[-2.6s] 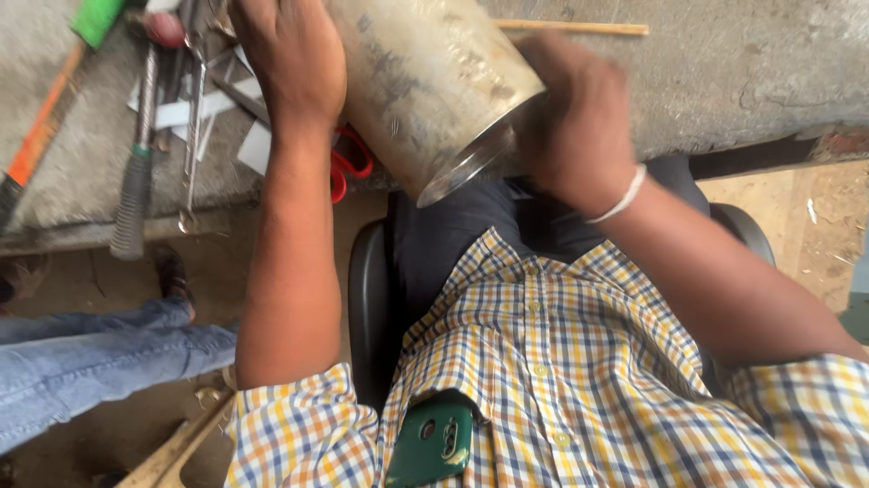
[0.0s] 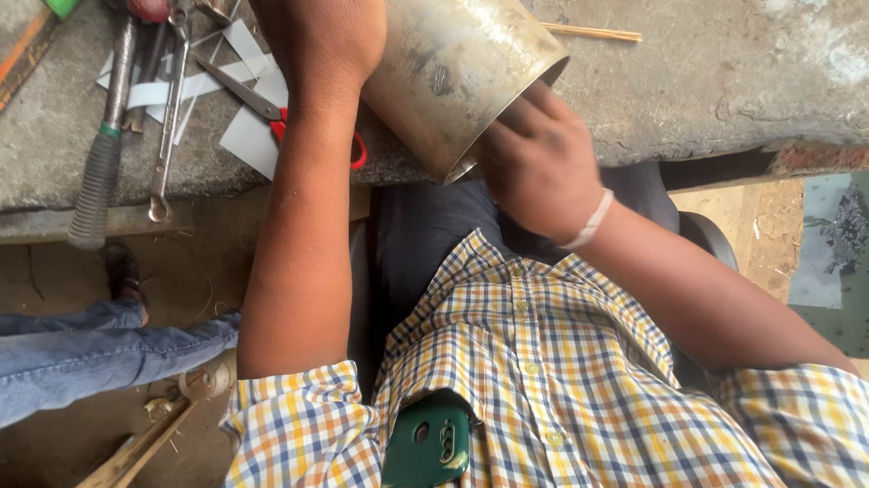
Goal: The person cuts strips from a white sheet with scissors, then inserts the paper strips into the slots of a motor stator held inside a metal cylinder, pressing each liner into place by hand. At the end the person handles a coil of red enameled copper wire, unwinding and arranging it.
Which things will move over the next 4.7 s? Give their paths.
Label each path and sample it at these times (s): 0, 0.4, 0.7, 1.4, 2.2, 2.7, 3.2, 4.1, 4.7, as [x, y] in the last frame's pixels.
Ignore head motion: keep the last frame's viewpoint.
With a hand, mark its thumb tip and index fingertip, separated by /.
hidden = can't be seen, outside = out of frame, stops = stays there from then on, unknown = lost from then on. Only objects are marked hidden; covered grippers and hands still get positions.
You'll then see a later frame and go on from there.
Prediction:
metal cylinder with motor stator: [455, 68] [456, 66] [454, 67] [432, 54] [447, 25] [527, 4] [524, 2] outside [528, 9]
thin wooden stick: [587, 31] [587, 31] [587, 31] [583, 28] [605, 12] [616, 4] stops
right hand: [485, 140]/[487, 113] [510, 126]/[508, 37] [518, 120]/[519, 46] [593, 57]/[589, 30] [550, 25]/outside unknown

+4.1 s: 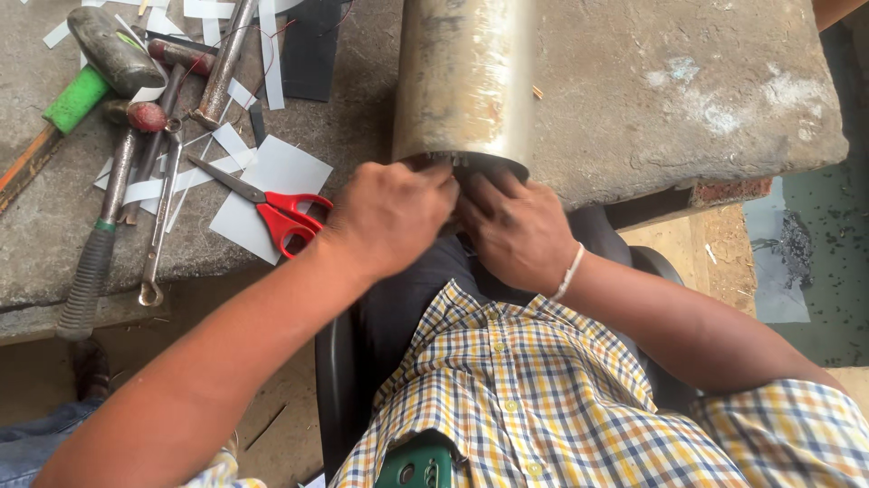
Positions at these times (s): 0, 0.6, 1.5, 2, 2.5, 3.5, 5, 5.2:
metal cylinder with motor stator: [464, 75] [466, 101] [465, 120] [468, 119] [463, 117] [496, 133] stops
left hand: [439, 204]/[432, 202] [440, 216]/[438, 196] [433, 196]/[435, 183] [450, 205]/[441, 179] [417, 162]/[382, 105] [422, 192]/[402, 129] [421, 204]/[405, 156] [420, 204]/[397, 147]
right hand: [468, 224]/[458, 196] [481, 215]/[473, 184] [478, 207]/[468, 188] [498, 214]/[490, 195] [540, 22]/[534, 34] [566, 37]/[549, 42] [569, 42]/[550, 55] [571, 35]/[557, 64]

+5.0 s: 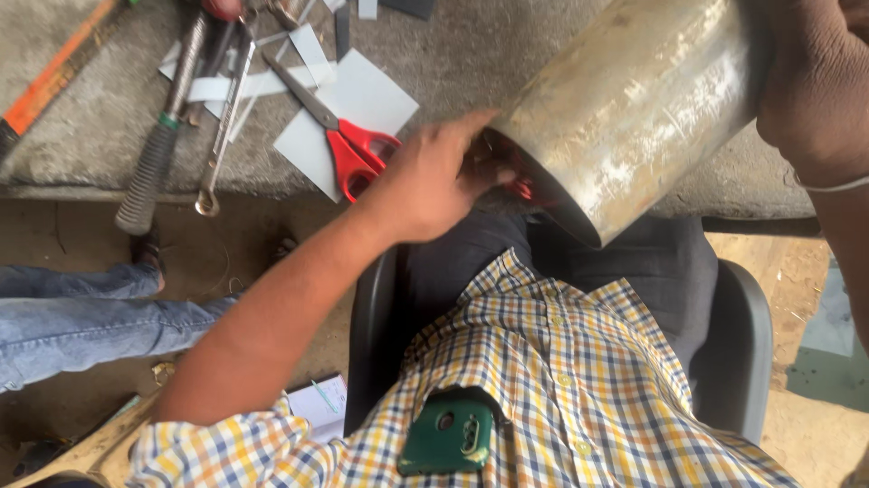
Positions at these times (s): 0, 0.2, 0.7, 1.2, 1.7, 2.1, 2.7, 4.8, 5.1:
metal cylinder with motor stator: [625, 115] [622, 110] [624, 107] [623, 102] [562, 62] [521, 132] [488, 145] [510, 125] [518, 118]
thin wooden stick: [701, 71] [701, 71] [701, 71] [701, 71] [701, 71] [701, 71] [644, 94] [677, 88] [677, 88]
left hand: [507, 170]/[503, 108] [503, 167]/[494, 93] [539, 206]/[504, 98] [513, 160]/[502, 101] [443, 18]/outside [402, 75]/[396, 38] [386, 102]/[360, 80] [419, 113]/[370, 63] [429, 100]/[387, 41]
right hand: outside/[734, 10] outside/[737, 24] outside/[749, 26] outside/[759, 42] [723, 106]/[686, 99] [679, 170]/[651, 153] [671, 109]/[647, 85] unknown

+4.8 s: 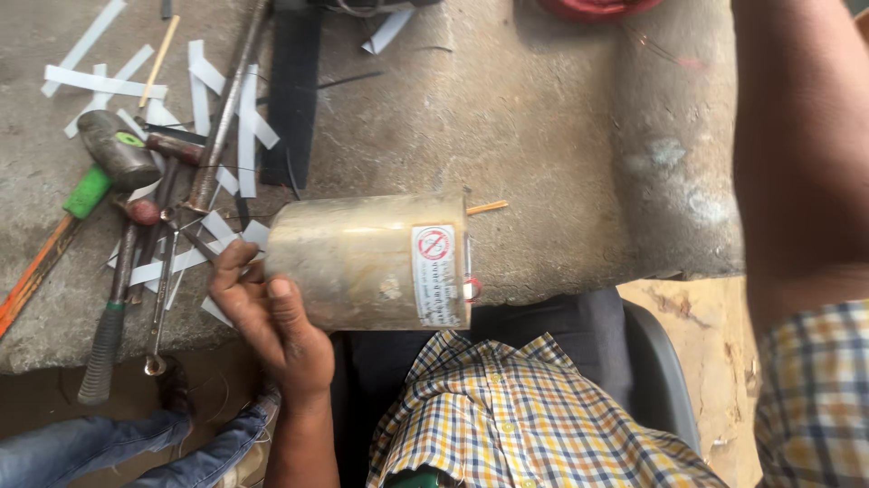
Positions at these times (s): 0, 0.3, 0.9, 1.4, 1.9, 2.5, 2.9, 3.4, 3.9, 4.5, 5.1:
large bundle of red wire coils: [597, 5] [607, 51] [624, 125] [638, 190] [639, 183] [619, 206] [630, 202] [624, 218] [617, 226] [626, 250] [626, 250]
small red wire coil: hidden hidden hidden hidden hidden hidden hidden hidden hidden [658, 191] [626, 257]
left hand: [277, 286]/[246, 249] [284, 275]/[256, 232] [289, 274]/[268, 229] [310, 294]/[266, 255] [386, 371]/[349, 376] [589, 273]/[615, 223] [585, 259]/[616, 221] [584, 276]/[619, 241] [614, 285]/[615, 245] [613, 241]/[621, 219] [637, 313]/[636, 308]

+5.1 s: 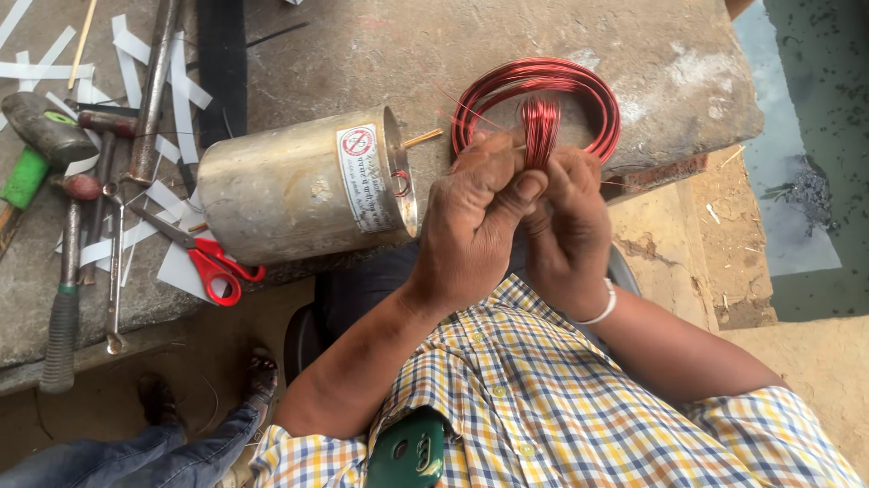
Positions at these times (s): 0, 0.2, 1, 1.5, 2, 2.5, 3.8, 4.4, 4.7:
small red wire coil: [538, 136] [514, 148] [518, 184] [475, 207] [615, 237] [805, 153] [688, 214] [729, 171] [726, 170]
left hand: [545, 171]/[550, 177] [512, 179]/[535, 186] [504, 191]/[532, 223] [499, 292]/[518, 279] [585, 302]/[603, 269] [578, 215]/[576, 205] [567, 224]/[565, 193] [574, 236]/[581, 180] [576, 233]/[583, 174]
right hand: [518, 202]/[525, 165] [510, 200]/[511, 184] [532, 180]/[513, 156] [565, 266]/[602, 184] [566, 296]/[583, 144] [715, 253]/[845, 77] [614, 285]/[639, 161] [663, 257]/[697, 112] [664, 255]/[692, 105]

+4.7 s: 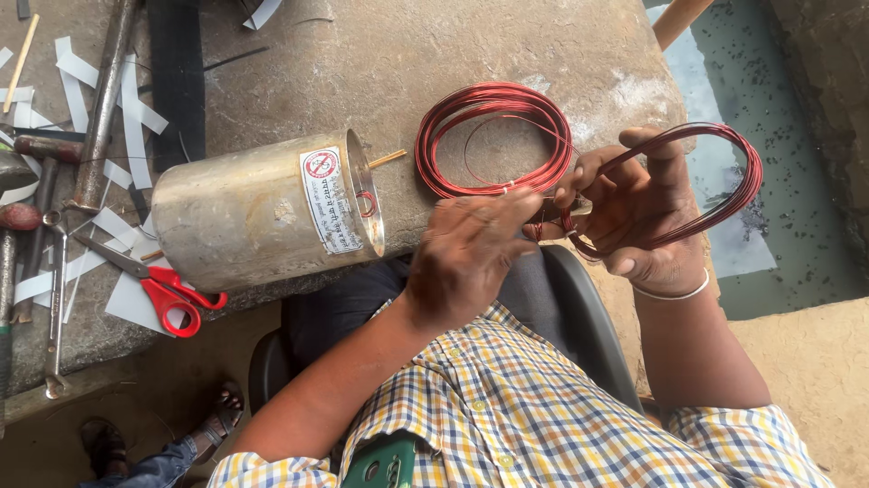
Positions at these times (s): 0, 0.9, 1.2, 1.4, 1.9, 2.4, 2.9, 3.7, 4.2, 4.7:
small red wire coil: [665, 190] [614, 249] [643, 233] [636, 251] [649, 256] [575, 212] [470, 248] [488, 261] [458, 264] [440, 280]
left hand: [537, 250]/[541, 194] [538, 262]/[540, 255] [538, 253]/[538, 220] [535, 255]/[533, 220] [515, 246]/[534, 240] [520, 270]/[497, 199] [413, 220]/[454, 260] [458, 260]/[472, 284] [377, 223]/[414, 279] [422, 330]/[413, 302]
right hand: [616, 269]/[632, 132] [566, 317]/[562, 200] [579, 310]/[582, 197] [569, 319]/[573, 204] [574, 323]/[598, 205] [514, 260]/[526, 159] [455, 269]/[474, 216] [565, 277]/[494, 250] [459, 297]/[462, 236] [462, 323]/[459, 270]

